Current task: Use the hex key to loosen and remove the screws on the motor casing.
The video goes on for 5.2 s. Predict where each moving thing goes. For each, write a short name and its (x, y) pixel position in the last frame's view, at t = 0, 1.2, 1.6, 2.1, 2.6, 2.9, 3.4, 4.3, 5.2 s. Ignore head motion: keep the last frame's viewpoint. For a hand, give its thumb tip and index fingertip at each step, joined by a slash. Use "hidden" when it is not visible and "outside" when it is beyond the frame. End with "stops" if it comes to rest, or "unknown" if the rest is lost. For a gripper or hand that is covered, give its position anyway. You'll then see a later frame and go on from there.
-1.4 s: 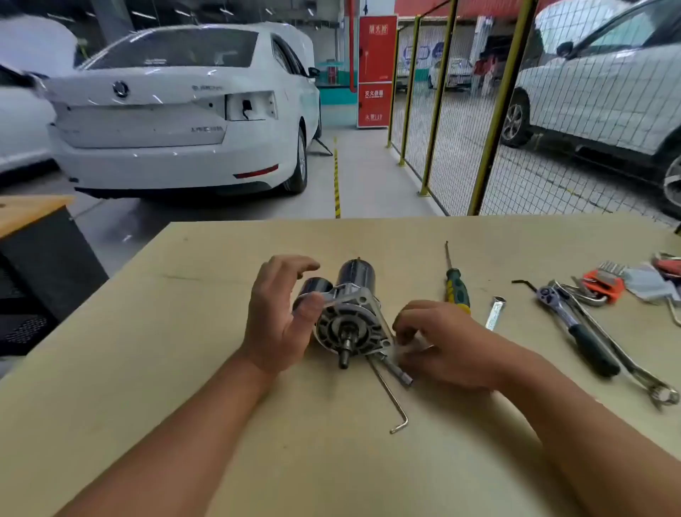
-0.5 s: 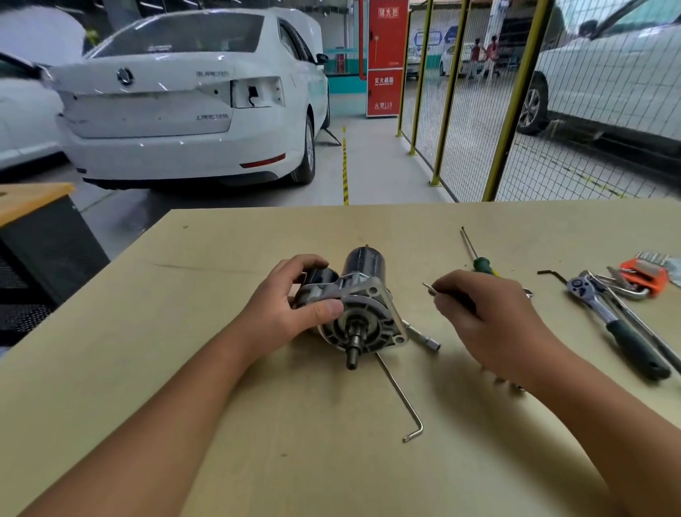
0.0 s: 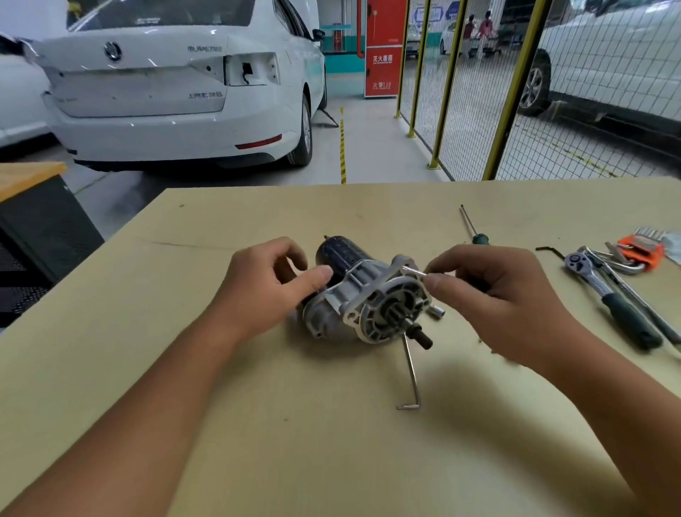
starter motor: (356, 291) (350, 320) (338, 308) (328, 292) (321, 298) (323, 299) (332, 302) (342, 306) (340, 303)
silver hex key: (424, 276) (424, 317) (419, 312) (434, 286) (414, 282) (418, 278) (430, 280) (429, 281) (427, 276)
left hand: (328, 264)/(302, 274) (369, 292)/(372, 278) (407, 311)/(410, 306) (382, 286)/(381, 286) (295, 250)/(292, 245) (302, 257)/(308, 258) (313, 250)/(317, 266) (355, 274)/(357, 247) (345, 267)/(355, 244)
right hand: (427, 279)/(428, 293) (399, 319)/(415, 324) (421, 313)/(423, 309) (450, 267)/(464, 323) (440, 269)/(454, 305) (441, 260)/(455, 293) (457, 248)/(481, 288) (436, 263)/(458, 295) (439, 260)/(461, 289)

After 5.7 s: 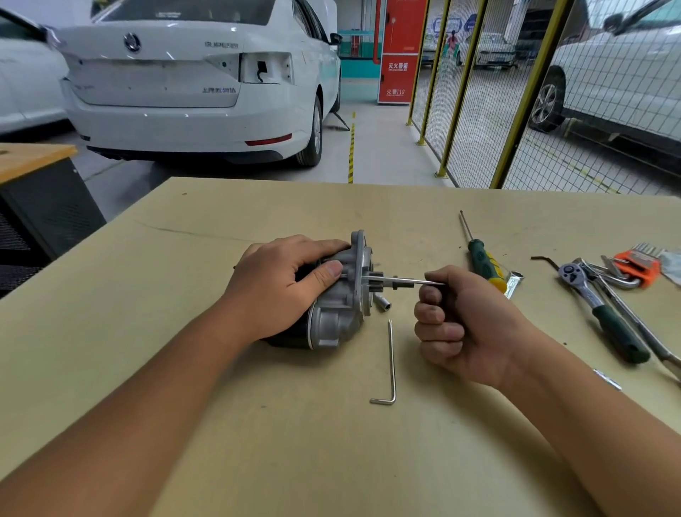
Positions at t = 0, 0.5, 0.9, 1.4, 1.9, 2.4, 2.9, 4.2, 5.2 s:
silver hex key: (413, 281) (413, 276) (412, 274) (428, 278) (428, 292) (409, 325) (411, 329) (389, 330) (388, 330)
right hand: (425, 279)/(440, 298) (427, 265)/(446, 289) (432, 258)/(429, 281) (445, 252)/(455, 261) (437, 247)/(444, 258) (386, 285)/(378, 296) (388, 282)/(391, 288) (377, 317)/(369, 284) (384, 320)/(398, 319)

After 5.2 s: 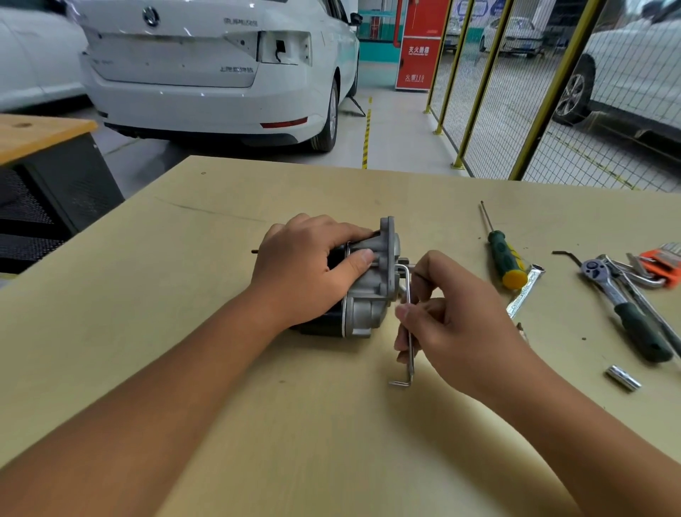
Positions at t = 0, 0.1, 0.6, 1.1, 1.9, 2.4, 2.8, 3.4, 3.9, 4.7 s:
starter motor: (351, 284) (347, 279) (348, 278) (348, 279) (347, 279) (347, 279) (348, 279) (347, 279) (318, 264) (345, 280)
silver hex key: (410, 314) (406, 308) (368, 342) (383, 366) (477, 304) (424, 304) (424, 297) (424, 282) (435, 296) (451, 264)
left hand: (366, 246)/(371, 229) (363, 241)/(368, 225) (362, 240)/(367, 223) (361, 241)/(366, 223) (361, 243)/(366, 224) (363, 243)/(367, 225) (364, 242)/(368, 224) (364, 250)/(368, 227) (430, 286)/(423, 268) (356, 241)/(344, 223)
right hand: (405, 305)/(421, 304) (404, 298)/(420, 296) (370, 332)/(390, 309) (376, 345)/(395, 347) (467, 291)/(442, 269) (404, 257)/(409, 265) (405, 265)/(400, 268) (398, 258)/(403, 255) (392, 253)/(401, 252) (412, 259)/(407, 246)

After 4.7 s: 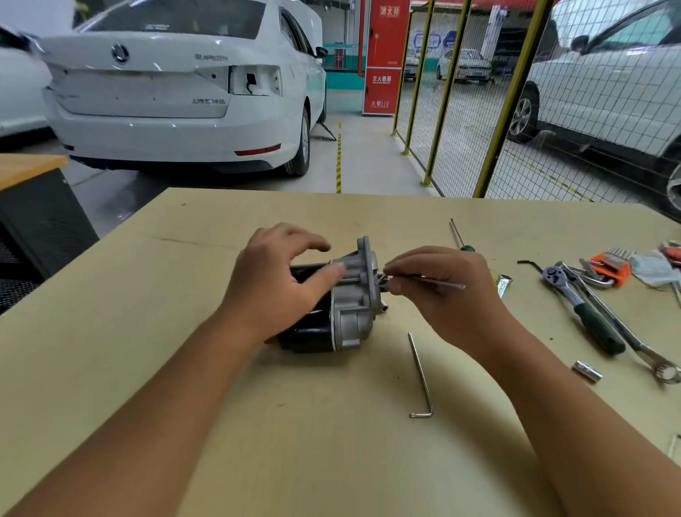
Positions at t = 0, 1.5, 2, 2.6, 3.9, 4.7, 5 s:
silver hex key: (428, 280) (381, 281) (393, 246) (385, 254) (392, 283) (423, 282) (424, 268)
left hand: (341, 265)/(328, 249) (330, 264)/(331, 265) (330, 263)/(332, 264) (330, 261)/(330, 263) (343, 259)/(337, 267) stops
right hand: (393, 278)/(388, 267) (379, 266)/(387, 268) (377, 257)/(375, 247) (380, 257)/(376, 257) (387, 285)/(382, 310) (423, 256)/(423, 270) (412, 267)/(425, 259)

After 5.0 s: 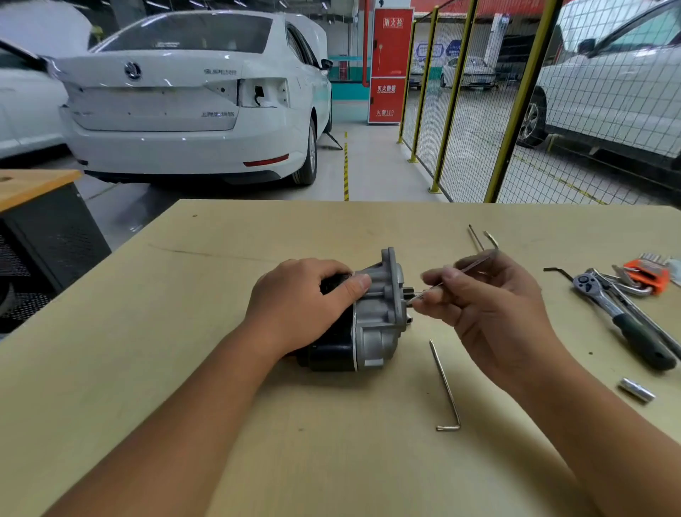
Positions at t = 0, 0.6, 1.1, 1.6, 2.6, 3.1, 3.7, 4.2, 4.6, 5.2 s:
silver hex key: (452, 277) (424, 297) (428, 297) (436, 301) (441, 300) (450, 297) (449, 295) (441, 298) (449, 301) (454, 302)
left hand: (361, 271)/(355, 276) (362, 270)/(359, 268) (365, 278)/(360, 273) (365, 278)/(362, 274) (354, 265)/(352, 284) (346, 265)/(336, 292) (342, 275)/(359, 275) (352, 268)/(354, 285) (367, 287)/(359, 275) (366, 283)/(359, 276)
right hand: (439, 276)/(453, 268) (429, 302)/(439, 317) (431, 294)/(435, 302) (437, 288)/(448, 315) (431, 296)/(430, 302) (431, 297)/(434, 299) (429, 294)/(436, 296) (431, 297)/(435, 304) (425, 298)/(430, 304) (428, 298)/(435, 301)

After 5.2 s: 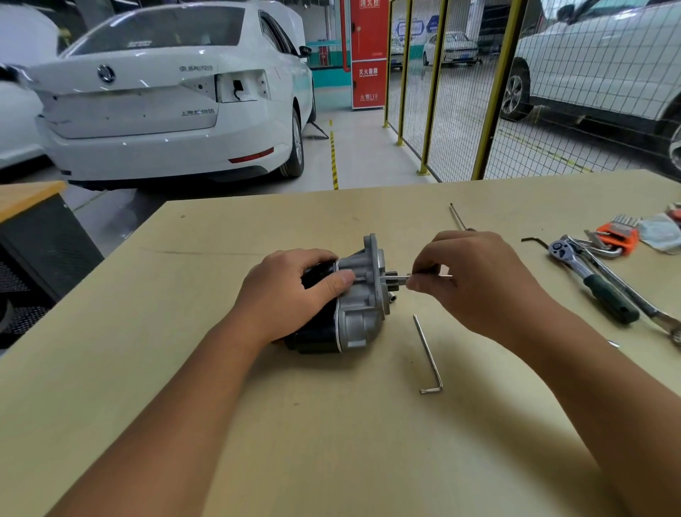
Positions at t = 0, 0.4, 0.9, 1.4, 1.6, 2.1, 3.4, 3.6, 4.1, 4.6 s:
starter motor: (340, 302) (339, 300) (342, 299) (347, 298) (345, 296) (323, 288) (333, 290) (344, 295) stops
silver hex key: (431, 276) (428, 275) (424, 276) (428, 282) (431, 278) (401, 266) (403, 263) (408, 262) (405, 264) (404, 268)
left hand: (347, 266)/(343, 261) (343, 262)/(342, 253) (370, 297)/(366, 250) (359, 373)/(365, 256) (347, 354)/(364, 273) (312, 301)/(347, 259) (338, 309)/(339, 252) (347, 338)/(337, 262) (373, 353)/(336, 276) (396, 360)/(338, 265)
right hand: (406, 275)/(413, 277) (414, 274)/(415, 278) (412, 274)/(412, 281) (408, 288)/(419, 284) (413, 285)/(424, 282) (400, 274)/(411, 277) (405, 262)/(411, 269) (409, 259)/(415, 267) (407, 260)/(412, 263) (404, 266)/(414, 270)

